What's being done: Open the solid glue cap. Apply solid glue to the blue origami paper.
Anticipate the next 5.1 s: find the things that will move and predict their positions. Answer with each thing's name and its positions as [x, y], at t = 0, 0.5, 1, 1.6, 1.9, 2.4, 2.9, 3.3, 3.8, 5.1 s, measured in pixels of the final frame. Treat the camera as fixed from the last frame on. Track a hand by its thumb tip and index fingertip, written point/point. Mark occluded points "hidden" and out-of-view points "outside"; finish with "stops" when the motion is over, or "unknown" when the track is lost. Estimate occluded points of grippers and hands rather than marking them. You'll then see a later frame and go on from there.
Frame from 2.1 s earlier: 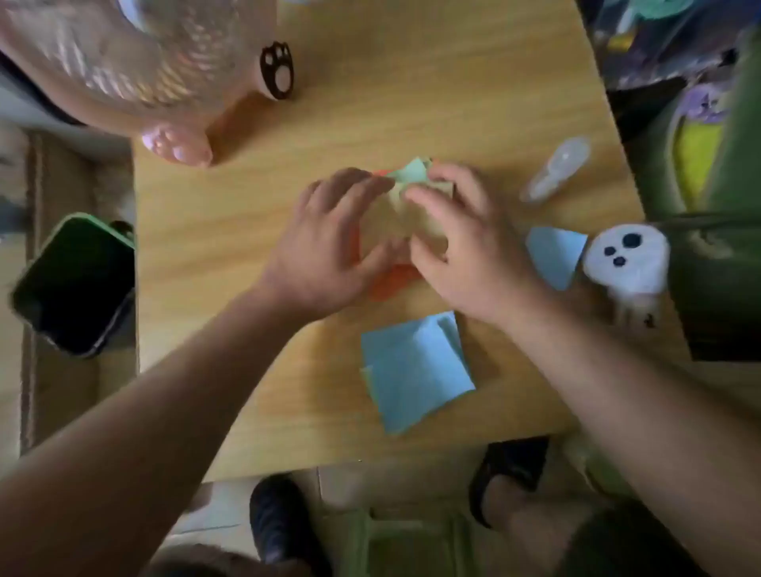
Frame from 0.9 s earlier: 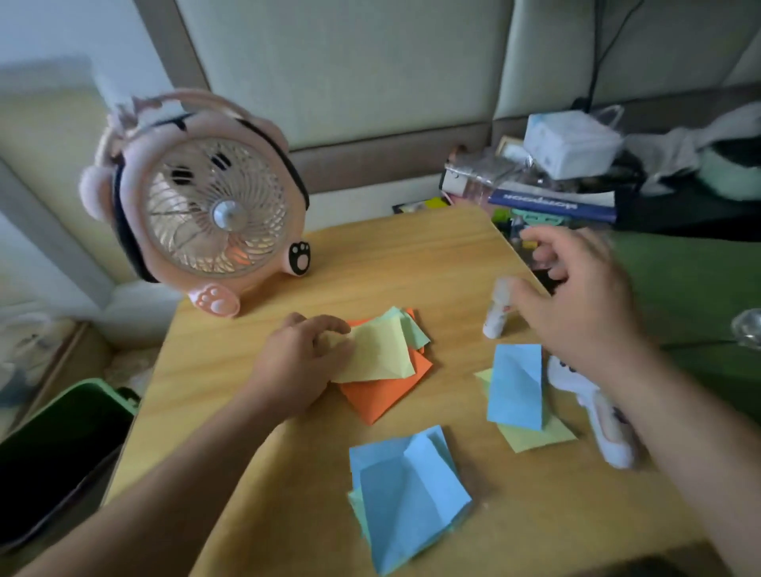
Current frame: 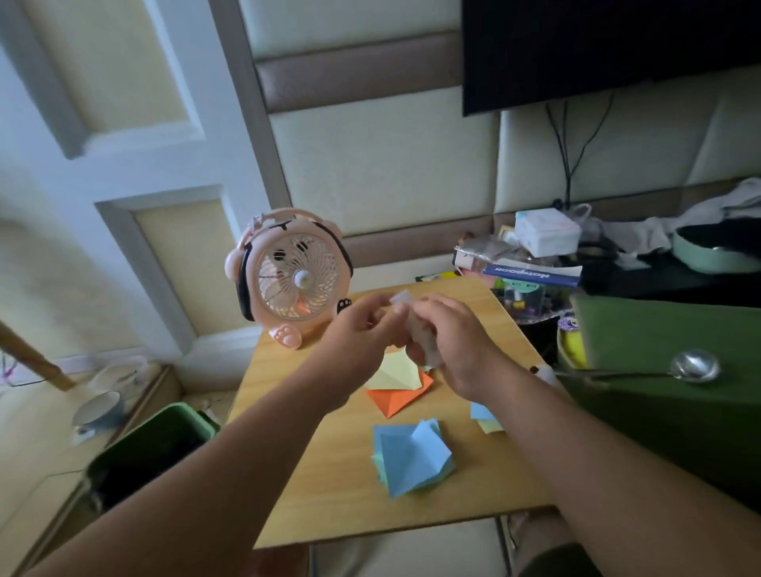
white glue stick: [421, 335] [381, 330] [393, 340] [406, 351] [382, 347] [361, 349] [369, 356] [380, 353] [458, 350] [446, 371]
translucent glue cap: [401, 299] [357, 300] [299, 267] hidden hidden hidden hidden hidden [339, 383] [339, 383]
blue origami paper: [416, 458] [416, 458] [416, 458] [416, 458] [416, 458] [416, 458] [416, 458] [416, 458] [421, 456] [362, 382]
left hand: [404, 304]/[419, 304] [342, 288]/[378, 313] [287, 258]/[316, 263] [342, 378]/[342, 361] [367, 332]/[382, 335] [339, 335]/[362, 331] [337, 341]/[363, 335] [358, 342]/[383, 338] [431, 496]/[421, 424] [345, 376]/[351, 356]
right hand: [414, 302]/[395, 316] [354, 290]/[340, 331] [388, 298]/[354, 326] [387, 352]/[386, 332] [351, 359]/[368, 351] [340, 355]/[361, 352] [372, 351]/[346, 357] [376, 346]/[356, 367] [446, 357]/[430, 363] [438, 378]/[419, 384]

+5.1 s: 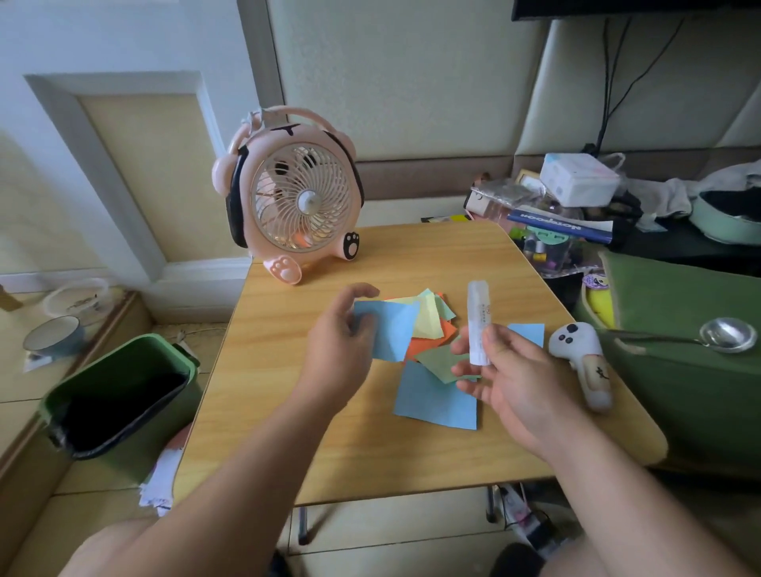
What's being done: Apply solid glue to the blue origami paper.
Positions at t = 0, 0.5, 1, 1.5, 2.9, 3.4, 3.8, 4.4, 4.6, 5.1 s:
white glue stick: [478, 322] [380, 327] [362, 292] [334, 324] [317, 338] [341, 335] [314, 339] [346, 341] [351, 336] [322, 334]
blue origami paper: [388, 328] [326, 396] [313, 394] stops
left hand: [368, 320]/[378, 298] [333, 383]/[345, 346] [322, 420]/[322, 381] [321, 424]/[320, 388] [323, 454]/[316, 410] [326, 462]/[328, 408] [326, 462]/[327, 409] [327, 463]/[322, 415] [328, 461]/[323, 414] [339, 448]/[328, 402]
right hand: [483, 331]/[459, 335] [381, 336]/[362, 342] [359, 282]/[361, 276] [311, 322]/[323, 329] [294, 354]/[319, 348] [322, 350]/[344, 344] [288, 348]/[319, 349] [324, 355]/[348, 350] [333, 350]/[356, 346] [295, 343]/[317, 333]

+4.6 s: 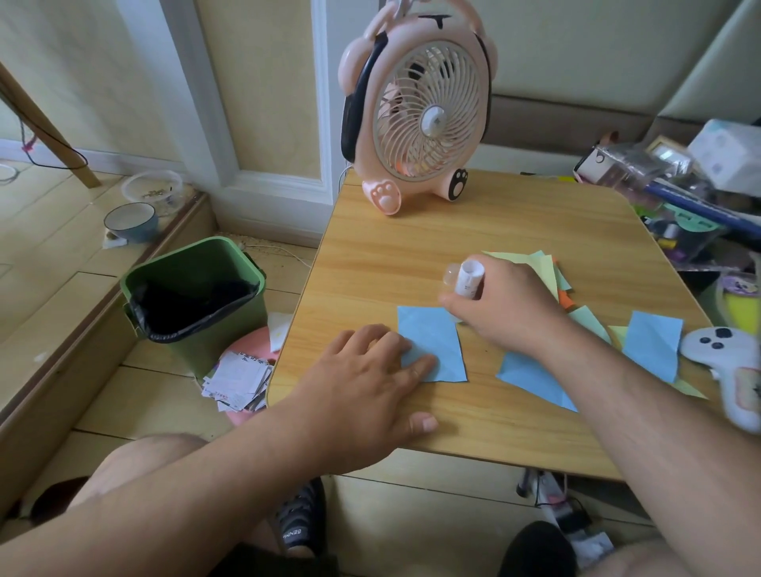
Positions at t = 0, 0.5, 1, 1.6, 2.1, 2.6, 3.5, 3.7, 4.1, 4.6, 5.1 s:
white glue stick: [467, 284] [434, 274] [425, 281] [472, 281] [428, 277] [437, 286] [434, 287] [430, 292] [464, 291] [475, 268] [431, 299]
left hand: [433, 410]/[420, 359] [444, 400]/[427, 348] [443, 393]/[431, 348] [441, 390]/[433, 346] [445, 399]/[422, 352] [445, 400]/[429, 353] [446, 404]/[438, 357] [447, 405]/[439, 357] [446, 407]/[438, 358] [450, 407]/[439, 359] [444, 412]/[424, 356]
right hand: [443, 294]/[470, 296] [406, 278]/[425, 272] [398, 292]/[422, 287] [447, 293]/[471, 296] [403, 283]/[426, 283] [410, 300]/[435, 299] [408, 295]/[431, 293] [403, 302]/[425, 296] [438, 304]/[459, 302] [447, 270]/[464, 277] [404, 309]/[427, 306]

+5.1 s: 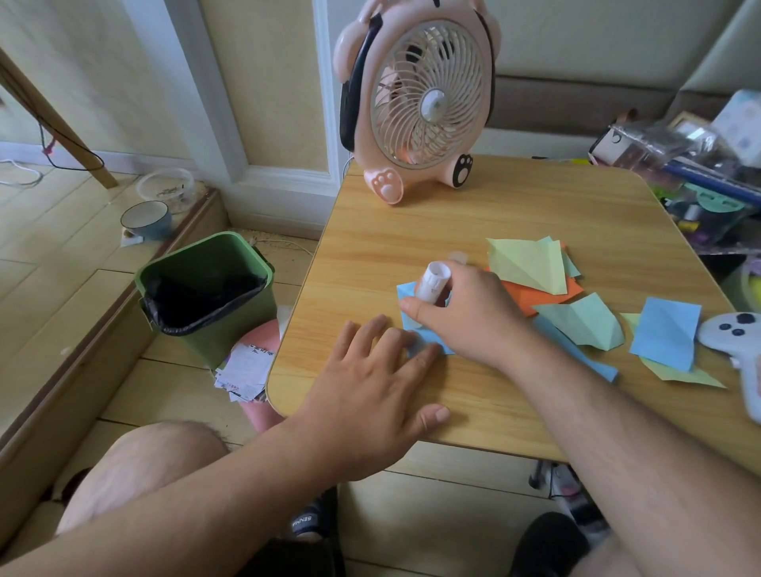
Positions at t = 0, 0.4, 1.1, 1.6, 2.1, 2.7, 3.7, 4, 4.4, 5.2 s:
white glue stick: [429, 288] [469, 286] [447, 284] [439, 294] [474, 292] [472, 273] [476, 290] [498, 267] [441, 290] [470, 295]
right hand: [402, 298]/[426, 295] [442, 301]/[471, 302] [418, 293]/[442, 294] [412, 306]/[440, 301] [448, 305]/[473, 308] [443, 275]/[458, 277] [451, 300]/[475, 301] [469, 266]/[493, 275] [414, 296]/[438, 295] [444, 307]/[471, 304]

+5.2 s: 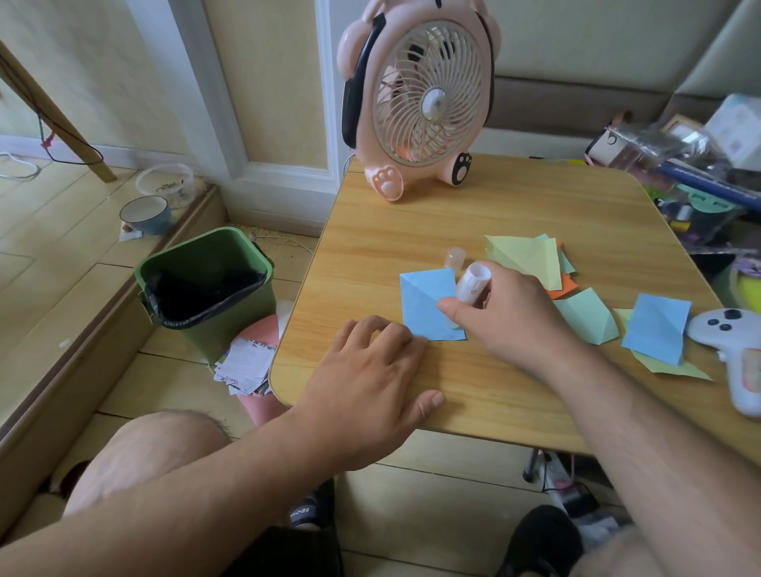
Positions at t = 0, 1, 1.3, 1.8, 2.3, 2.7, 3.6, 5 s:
white glue stick: [468, 289] [438, 285] [430, 290] [457, 291] [487, 286] [447, 290] [459, 299] [540, 221]
left hand: [439, 387]/[415, 346] [437, 396]/[413, 348] [422, 375]/[406, 338] [422, 379]/[395, 348] [423, 375]/[398, 344] [420, 375]/[397, 346] [419, 376]/[397, 347] [442, 259]/[435, 265]
right hand: [443, 301]/[469, 298] [409, 295]/[430, 285] [402, 302]/[421, 285] [433, 305]/[457, 304] [463, 286]/[481, 294] [422, 296]/[439, 289] [434, 313]/[458, 314] [520, 208]/[529, 213]

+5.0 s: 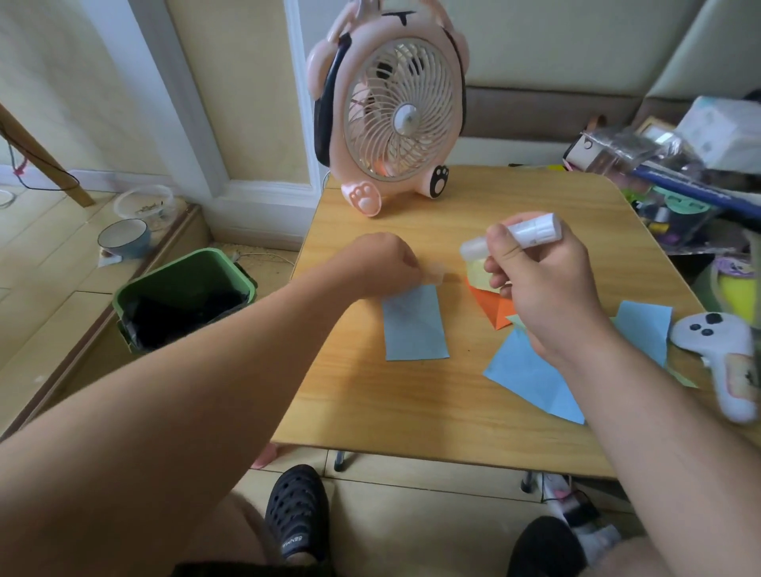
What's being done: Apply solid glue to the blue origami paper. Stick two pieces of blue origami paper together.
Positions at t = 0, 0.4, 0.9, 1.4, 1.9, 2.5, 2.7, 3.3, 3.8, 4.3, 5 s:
white glue stick: [514, 237] [534, 239] [524, 243] [458, 289] [387, 327] [397, 327] [420, 320] [460, 312] [467, 311] [491, 278] [501, 251]
blue origami paper: [414, 322] [411, 325] [409, 324] [395, 340] stops
left hand: [421, 276]/[416, 282] [435, 278]/[427, 284] [355, 299]/[359, 309] [351, 344]/[352, 340] [356, 345]/[367, 339] [351, 375]/[359, 360] [352, 375]/[359, 361] [352, 377]/[362, 360] [351, 378]/[364, 361] [334, 349]/[334, 353] [411, 268]/[409, 259]
right hand: [493, 225]/[502, 229] [514, 225]/[522, 230] [503, 229]/[514, 234] [430, 288]/[447, 297] [361, 348]/[392, 343] [373, 347]/[396, 343] [394, 339]/[415, 337] [435, 326]/[452, 327] [444, 328]/[462, 327] [467, 272]/[478, 282] [513, 233]/[499, 255]

